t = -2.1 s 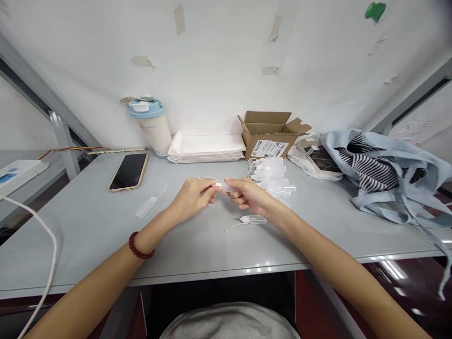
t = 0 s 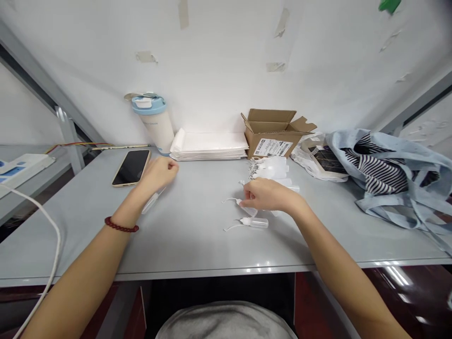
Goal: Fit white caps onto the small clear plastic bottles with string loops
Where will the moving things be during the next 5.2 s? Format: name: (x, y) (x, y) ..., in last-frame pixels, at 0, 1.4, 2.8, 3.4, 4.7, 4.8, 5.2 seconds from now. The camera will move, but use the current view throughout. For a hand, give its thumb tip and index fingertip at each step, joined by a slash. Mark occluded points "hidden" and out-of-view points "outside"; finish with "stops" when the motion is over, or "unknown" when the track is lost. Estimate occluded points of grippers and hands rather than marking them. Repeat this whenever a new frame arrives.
small clear bottle with white tethered cap: (150, 203) (170, 194) (221, 183) (220, 185) (223, 186) stops
left hand: (170, 166)/(174, 167) (175, 161)/(176, 156) (220, 184)/(215, 184) (221, 178)/(215, 190) (222, 180)/(211, 200) (222, 183)/(212, 200) (220, 182)/(214, 197)
right hand: (242, 205)/(253, 205) (168, 198)/(178, 205) (225, 186)/(222, 183) (225, 187)/(220, 184) (225, 186)/(222, 187) (226, 182)/(228, 193) (225, 181)/(228, 192)

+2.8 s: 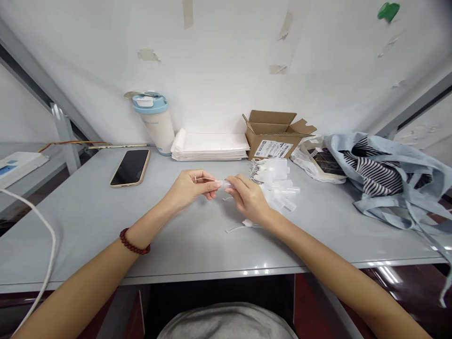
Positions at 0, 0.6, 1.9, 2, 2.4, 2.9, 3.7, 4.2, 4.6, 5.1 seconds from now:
small clear bottle with white tethered cap: (225, 185) (224, 186) (227, 187) (228, 189) (228, 187) (230, 189) (233, 188) (231, 191) (236, 188) (242, 179)
left hand: (223, 185)/(218, 185) (224, 180)/(217, 191) (224, 181)/(213, 202) (225, 184)/(214, 201) (223, 183)/(216, 198) (225, 185)/(218, 202) (228, 188)/(218, 202) (228, 186)/(223, 202) (222, 174)/(222, 190) (216, 171)/(217, 172)
right hand: (228, 187)/(224, 184) (228, 188)/(223, 185) (228, 187)/(224, 188) (229, 184)/(230, 194) (228, 182)/(231, 193) (230, 182)/(229, 192) (230, 180)/(235, 193) (228, 185)/(227, 193) (233, 175)/(244, 194) (238, 170)/(249, 188)

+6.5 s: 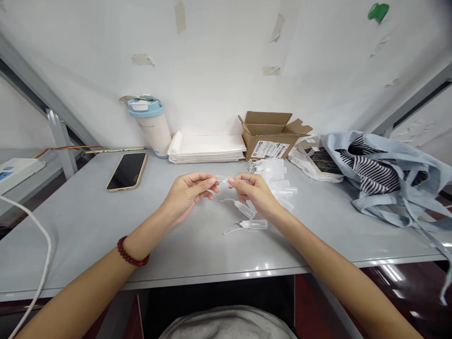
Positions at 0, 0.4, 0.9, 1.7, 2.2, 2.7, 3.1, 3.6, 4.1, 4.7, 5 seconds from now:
small clear bottle with white tethered cap: (245, 209) (245, 209) (245, 209) (245, 209) (245, 209) (245, 210) (245, 210) (245, 211) (237, 201) (234, 192) (233, 194)
small clear bottle with white tethered cap: (233, 184) (232, 183) (232, 185) (232, 189) (230, 189) (232, 192) (231, 193) (199, 175) (204, 178) (213, 182) (213, 182)
left hand: (217, 181)/(217, 182) (218, 181)/(217, 182) (220, 185)/(218, 187) (221, 192)/(223, 194) (219, 183)/(217, 195) (222, 187)/(217, 200) (222, 189)/(218, 201) (190, 170)/(189, 178) unknown
right hand: (228, 179)/(232, 190) (229, 179)/(232, 189) (228, 181)/(233, 192) (226, 185)/(235, 196) (224, 187)/(231, 193) (221, 192)/(229, 197) (220, 194)/(227, 197) (234, 206)/(250, 206) (238, 207)/(248, 207) (233, 195)/(245, 199) (233, 197)/(244, 201)

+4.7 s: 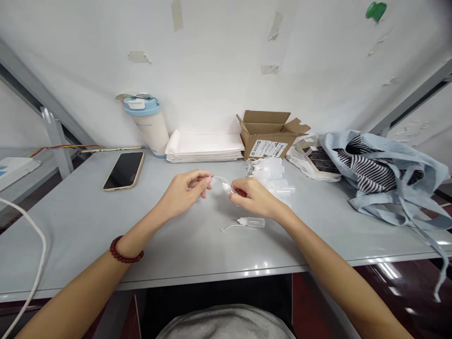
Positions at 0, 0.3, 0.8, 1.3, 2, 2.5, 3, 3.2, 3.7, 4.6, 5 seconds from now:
small clear bottle with white tethered cap: (232, 191) (231, 193) (230, 193) (230, 192) (233, 197) (233, 199) (235, 201) (235, 199) (235, 197) (234, 197) (223, 193)
left hand: (212, 179)/(214, 179) (214, 182)/(213, 186) (215, 183)/(214, 193) (216, 183)/(216, 192) (217, 191)/(215, 201) (220, 195)/(218, 206) (225, 198)/(223, 209) (224, 195)/(223, 207) (223, 190)/(222, 202) (217, 188)/(216, 203) (214, 196)/(209, 207)
right hand: (231, 195)/(243, 199) (231, 196)/(242, 200) (229, 194)/(240, 202) (231, 193)/(240, 201) (231, 197)/(247, 203) (233, 201)/(249, 203) (237, 203)/(250, 205) (236, 201)/(249, 203) (236, 199)/(248, 203) (235, 200)/(243, 206) (237, 188)/(238, 188)

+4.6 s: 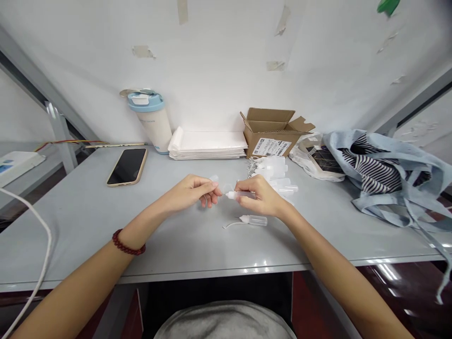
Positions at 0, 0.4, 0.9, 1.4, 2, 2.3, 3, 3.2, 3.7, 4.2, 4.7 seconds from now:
small clear bottle with white tethered cap: (238, 195) (226, 190) (205, 176) (208, 172) stops
small clear bottle with white tethered cap: (254, 220) (254, 220) (254, 218) (242, 195) (244, 183) (244, 182) (240, 187) (240, 187) (240, 186) (240, 188) (237, 191)
left hand: (220, 185)/(219, 201) (217, 193)/(211, 204) (197, 183)/(189, 195) (222, 185)/(218, 204) (215, 182)/(217, 193) (215, 180)/(214, 188) (219, 185)/(217, 192) (220, 184)/(217, 192) (220, 184)/(217, 192) (220, 187)/(218, 195) (221, 190)/(220, 198)
right hand: (238, 198)/(246, 204) (239, 186)/(240, 186) (253, 226)/(255, 222) (239, 201)/(239, 197) (240, 187)/(241, 185) (238, 186)/(239, 182) (231, 191)/(232, 187) (231, 191)/(232, 187) (231, 190)/(232, 188) (231, 191)/(232, 190) (229, 193)/(230, 193)

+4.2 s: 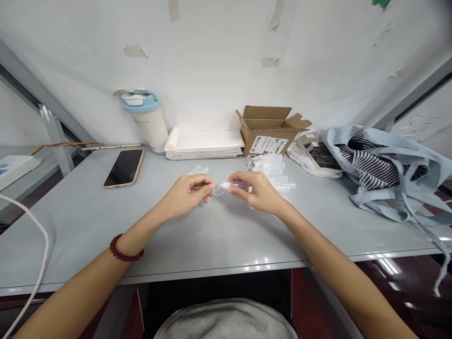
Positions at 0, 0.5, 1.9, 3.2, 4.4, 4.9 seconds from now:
small clear bottle with white tethered cap: (237, 186) (234, 190) (230, 192) (198, 173) stops
small clear bottle with white tethered cap: (251, 205) hidden hidden (241, 199) (239, 204) (239, 205)
left hand: (217, 186)/(215, 194) (218, 189)/(217, 197) (218, 192)/(216, 202) (197, 182)/(184, 192) (216, 183)/(215, 192) (220, 186)/(217, 196)
right hand: (228, 190)/(229, 189) (226, 192)/(227, 192) (223, 195)/(223, 192) (239, 201)/(250, 205) (231, 196)/(235, 204) (230, 195)/(237, 206)

